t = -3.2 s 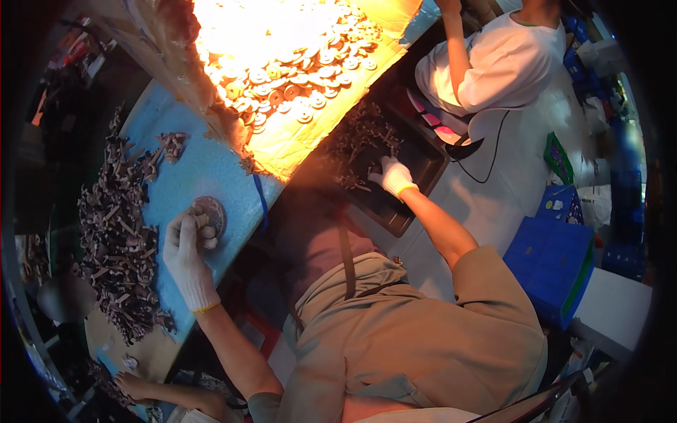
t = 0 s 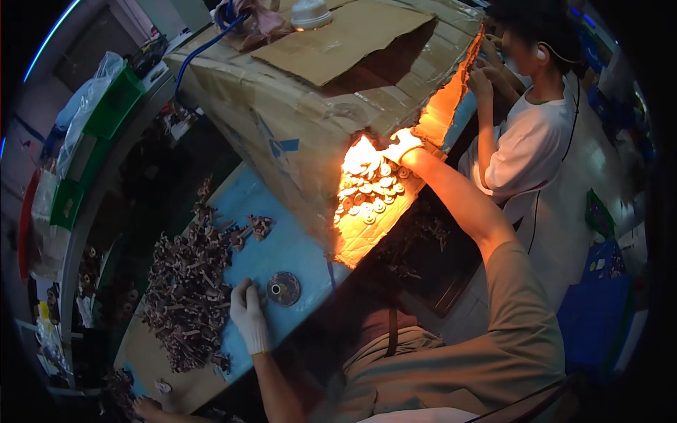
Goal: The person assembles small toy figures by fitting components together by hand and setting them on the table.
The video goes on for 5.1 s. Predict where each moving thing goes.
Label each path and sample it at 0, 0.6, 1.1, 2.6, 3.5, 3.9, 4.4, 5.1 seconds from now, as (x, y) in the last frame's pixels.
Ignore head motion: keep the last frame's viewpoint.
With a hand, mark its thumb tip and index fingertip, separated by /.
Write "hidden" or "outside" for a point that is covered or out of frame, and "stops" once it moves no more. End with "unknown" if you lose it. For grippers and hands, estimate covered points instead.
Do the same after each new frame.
small brown toy figure: hidden hidden hidden (349, 295) (288, 279) (267, 272) hidden hidden
handful of round beige toy parts: (389, 151) (283, 295) (278, 306) (289, 294) hidden hidden hidden hidden
left hand: (249, 286)/(249, 279) (271, 294)/(271, 277) (263, 285)/(267, 278) (264, 282)/(277, 276) (267, 278)/(272, 268) (257, 285)/(262, 270) (227, 280)/(223, 271) (250, 293)/(252, 284)
right hand: (375, 147)/(382, 143) (278, 281)/(280, 277) (272, 291)/(278, 293) (348, 293)/(342, 283) (295, 289)/(291, 279) (278, 286)/(266, 270) (386, 175)/(386, 173) (382, 210)/(386, 215)

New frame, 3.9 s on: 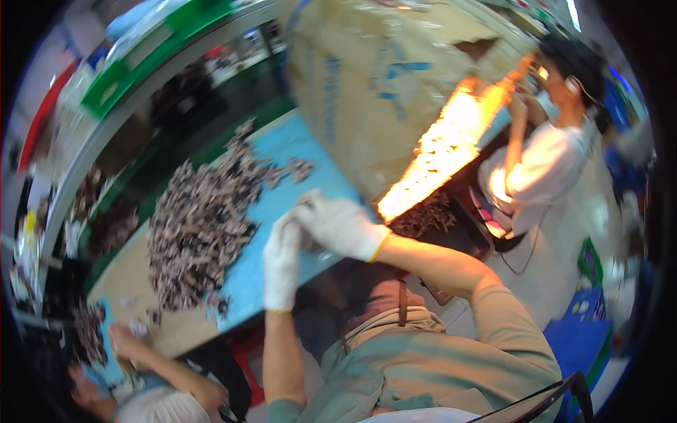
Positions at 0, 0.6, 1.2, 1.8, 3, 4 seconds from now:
small brown toy figure: hidden hidden hidden hidden (410, 255) (308, 228)
handful of round beige toy parts: hidden hidden (432, 190) hidden (309, 242) hidden
left hand: (292, 221)/(297, 209) (259, 211)/(252, 204) (274, 233)/(275, 227) (295, 230)/(304, 223) (303, 226)/(300, 223) (313, 241)/(306, 224)
right hand: (310, 229)/(302, 210) (432, 152)/(430, 152) (424, 180)/(426, 186) (306, 233)/(307, 227) (410, 261)/(420, 253) (309, 232)/(317, 217)

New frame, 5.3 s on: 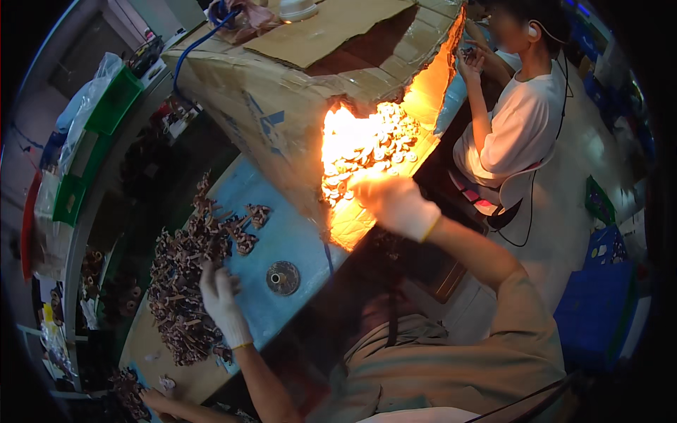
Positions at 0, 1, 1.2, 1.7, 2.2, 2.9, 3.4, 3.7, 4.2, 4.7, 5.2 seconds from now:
small brown toy figure: hidden hidden hidden hidden hidden hidden hidden (442, 240) (354, 274) (276, 264) (273, 270)
handful of round beige toy parts: hidden hidden hidden (372, 136) (276, 285) (278, 286) (278, 287) (276, 284) (283, 274) hidden hidden
left hand: (218, 272)/(209, 263) (246, 275)/(244, 265) (246, 276)/(245, 266) (247, 275)/(246, 265) (261, 278)/(265, 268) (271, 275)/(272, 270) (266, 275)/(271, 271) (261, 273)/(266, 268) (292, 283)/(274, 265) (290, 276)/(281, 264) (258, 261)/(261, 247)
right hand: (356, 202)/(360, 194) (337, 141)/(336, 135) (331, 141)/(331, 132) (357, 138)/(360, 131) (279, 277)/(274, 274) (363, 280)/(355, 273) (432, 234)/(432, 216) (441, 241)/(445, 233) (343, 279)/(339, 259) (269, 268)/(267, 256) (285, 277)/(278, 267)

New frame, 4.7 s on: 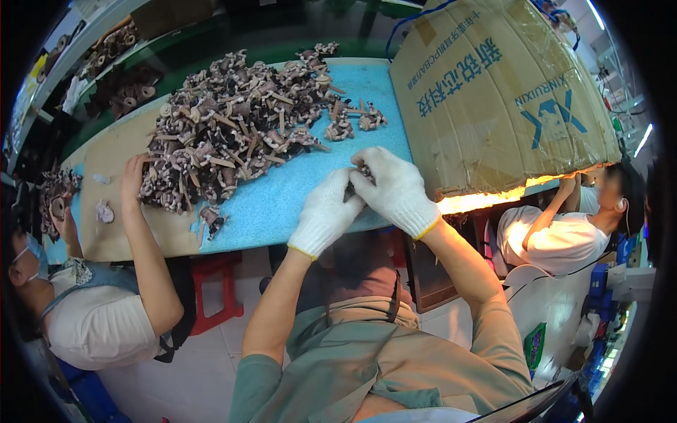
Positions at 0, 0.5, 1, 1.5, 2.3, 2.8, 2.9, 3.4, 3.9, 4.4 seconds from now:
round beige toy part: hidden hidden hidden hidden hidden hidden hidden (430, 217) (411, 195) (391, 173)
handful of round beige toy parts: hidden hidden hidden hidden hidden hidden hidden hidden (342, 221) (334, 209)
left hand: (361, 196)/(355, 177) (362, 158)/(362, 148) (336, 171)/(345, 169) (287, 112)/(278, 101) (301, 165)/(300, 157) (300, 166)/(300, 157) (302, 166)/(302, 157) (346, 204)/(347, 192) (350, 189)/(348, 197) (350, 182)/(341, 199)
right hand: (357, 173)/(362, 161) (353, 193)/(352, 178) (363, 170)/(364, 154) (393, 228)/(388, 210) (461, 126)/(463, 125) (454, 123)/(455, 120) (458, 125)/(457, 121) (443, 217)/(436, 205) (388, 182)/(387, 168) (406, 240)/(406, 229)

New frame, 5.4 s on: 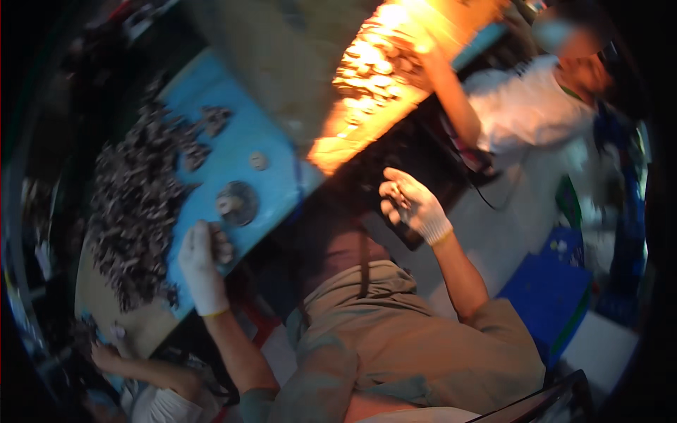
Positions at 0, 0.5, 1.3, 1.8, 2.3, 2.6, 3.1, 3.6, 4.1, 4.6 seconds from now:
small brown toy figure: (401, 200) (277, 235) (238, 190) (201, 194) (163, 198) hidden hidden hidden hidden hidden
round beige toy part: (258, 161) (258, 161) hidden hidden hidden hidden (252, 208) (235, 202) hidden hidden
handful of round beige toy parts: (221, 247) (293, 257) hidden hidden hidden hidden (270, 236) (260, 229) (251, 223) (239, 221)
left hand: (199, 221)/(217, 227) (275, 249)/(272, 223) (251, 202)/(236, 184) (230, 181)/(231, 163) (134, 199)/(140, 182) (124, 214)/(110, 209) (244, 222)/(258, 211) (226, 214)/(228, 218) (233, 195)/(241, 186) (227, 198)/(231, 192)
right hand: (403, 183)/(388, 174) (281, 236)/(280, 200) (228, 203)/(238, 177) (262, 203)/(260, 184) (171, 162)/(174, 135) (272, 155)/(273, 147) (254, 215)/(257, 206) (238, 202)/(228, 191) (277, 211)/(253, 199) (355, 150)/(352, 134)

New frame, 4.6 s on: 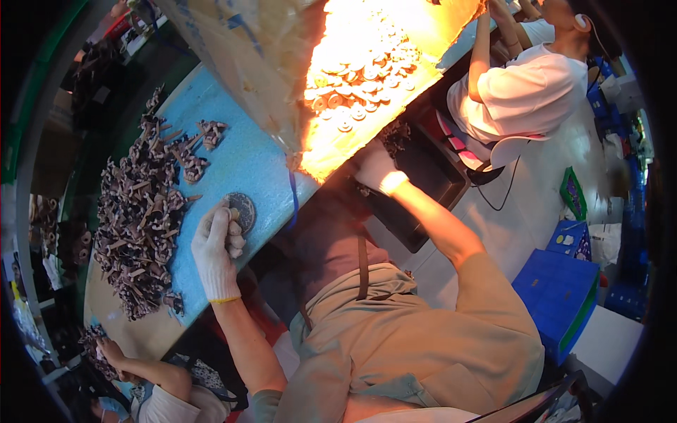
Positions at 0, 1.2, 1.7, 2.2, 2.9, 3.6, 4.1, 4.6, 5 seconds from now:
small brown toy figure: hidden hidden hidden hidden hidden hidden hidden (381, 185) (257, 183)
right hand: (347, 155)/(343, 140) (387, 160)/(388, 152) (388, 193)/(397, 177) (383, 194)/(393, 184) (392, 203)/(400, 195) (361, 183)/(371, 176) (351, 180)/(360, 168) (374, 189)/(377, 176) (245, 197)/(251, 173)

